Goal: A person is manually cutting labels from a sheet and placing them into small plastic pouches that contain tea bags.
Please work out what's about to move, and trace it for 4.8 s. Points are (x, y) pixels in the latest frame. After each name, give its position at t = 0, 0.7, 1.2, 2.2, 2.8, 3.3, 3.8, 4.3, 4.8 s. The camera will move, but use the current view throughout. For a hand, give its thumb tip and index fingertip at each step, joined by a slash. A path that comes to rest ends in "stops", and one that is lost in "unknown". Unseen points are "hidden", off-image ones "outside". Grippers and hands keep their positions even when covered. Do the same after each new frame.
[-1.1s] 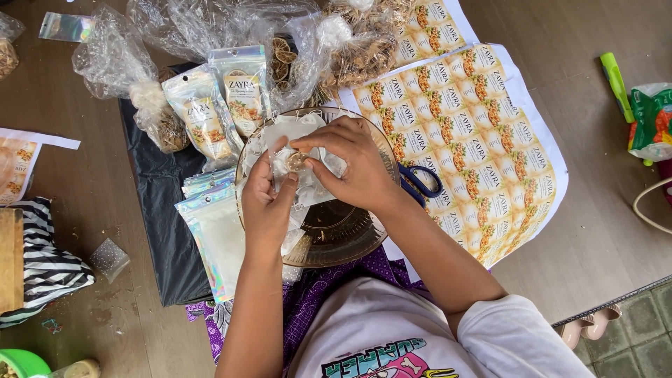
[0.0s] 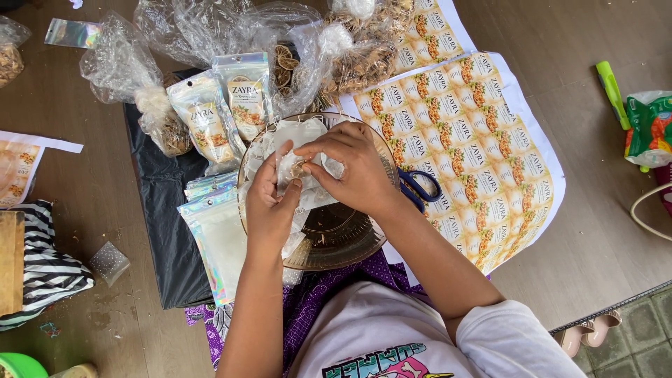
small white tea bag with dried herbs: (292, 167) (295, 169) (291, 165) (292, 168) (291, 165) (288, 169) (292, 166) (303, 165) (322, 166)
left hand: (298, 182)/(285, 140) (301, 182)/(290, 140) (295, 184)/(287, 141) (292, 187)/(288, 141) (298, 181)/(280, 140) (299, 180)/(283, 142) (292, 170)/(289, 145) (291, 165)/(294, 145) (294, 176)/(301, 163)
right hand: (302, 165)/(299, 154) (303, 160)/(305, 159) (302, 170)/(304, 165) (300, 176)/(306, 164) (298, 173)/(297, 164) (295, 168)/(291, 158) (300, 167)/(295, 167) (301, 164)/(295, 144) (310, 172)/(305, 137)

